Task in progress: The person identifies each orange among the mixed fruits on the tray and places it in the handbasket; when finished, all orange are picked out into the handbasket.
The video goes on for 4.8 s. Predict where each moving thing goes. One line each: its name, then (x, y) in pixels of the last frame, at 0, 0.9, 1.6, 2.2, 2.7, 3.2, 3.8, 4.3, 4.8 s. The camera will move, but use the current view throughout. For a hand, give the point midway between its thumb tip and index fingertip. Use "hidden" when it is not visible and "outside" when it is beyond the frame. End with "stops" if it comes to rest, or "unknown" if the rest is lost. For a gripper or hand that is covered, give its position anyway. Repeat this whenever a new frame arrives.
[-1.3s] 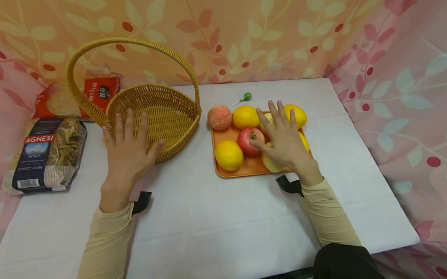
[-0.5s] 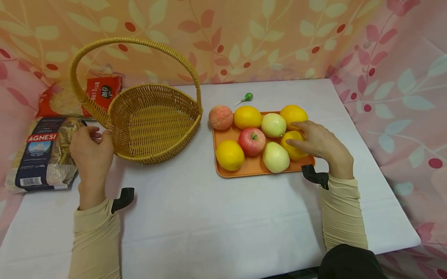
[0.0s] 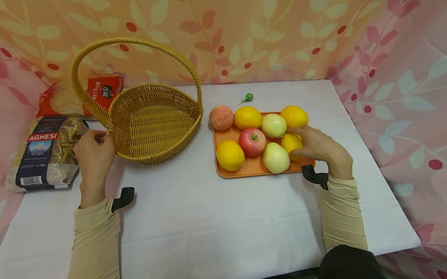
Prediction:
orange: (293, 146) (294, 145) (297, 141) (292, 128) (273, 112) (223, 105) (174, 109) (168, 113) (171, 115)
right hand: (289, 143) (289, 143) (295, 136) (290, 122) (271, 108) (218, 104) (168, 110) (162, 113) (163, 114)

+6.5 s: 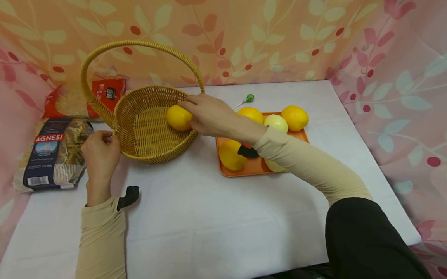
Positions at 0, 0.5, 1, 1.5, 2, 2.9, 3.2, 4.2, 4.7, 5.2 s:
orange: (295, 118) (293, 118) (292, 118) (292, 117) (297, 105) (220, 101) (191, 110) (159, 125) (160, 129) (165, 133)
right hand: (183, 113) (268, 102) (290, 117) (290, 116) (295, 103) (215, 105) (186, 114) (154, 125) (155, 129) (161, 133)

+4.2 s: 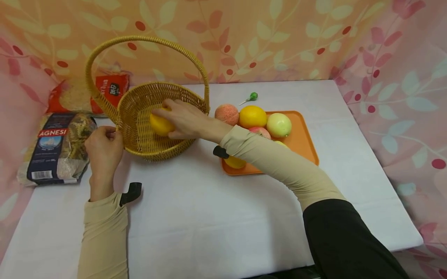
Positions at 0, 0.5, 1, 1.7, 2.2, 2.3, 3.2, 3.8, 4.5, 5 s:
orange: (163, 122) (164, 126) (169, 130) (174, 133) stops
orange: (253, 117) (253, 117) (253, 117) (253, 117) (253, 117) (253, 117) (252, 116) (252, 115) (233, 103) (183, 107)
right hand: (157, 122) (158, 126) (164, 130) (176, 122) (237, 104) (244, 109) (250, 115) (250, 113) (229, 105) (179, 106)

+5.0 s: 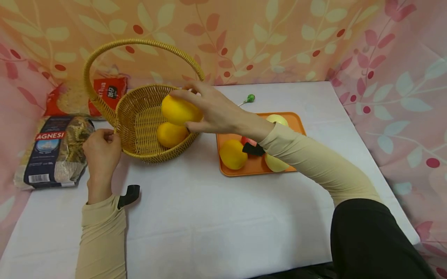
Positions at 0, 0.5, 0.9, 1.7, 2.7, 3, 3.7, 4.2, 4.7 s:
orange: (181, 109) (154, 96) (149, 101) (155, 111) stops
right hand: (177, 108) (148, 96) (144, 99) (146, 110) (151, 111) (152, 112) (172, 115) (217, 140) (229, 162)

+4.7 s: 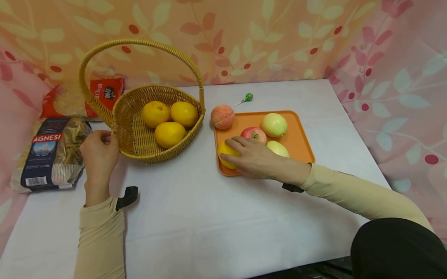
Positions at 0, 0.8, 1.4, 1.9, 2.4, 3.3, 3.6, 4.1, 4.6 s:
orange: (230, 154) (227, 152) (226, 144) (219, 130) (186, 111) (143, 121) (137, 129) (137, 135) (137, 142)
right hand: (228, 161) (225, 155) (223, 149) (216, 134) (183, 114) (138, 125) (133, 131) (132, 138) (132, 145)

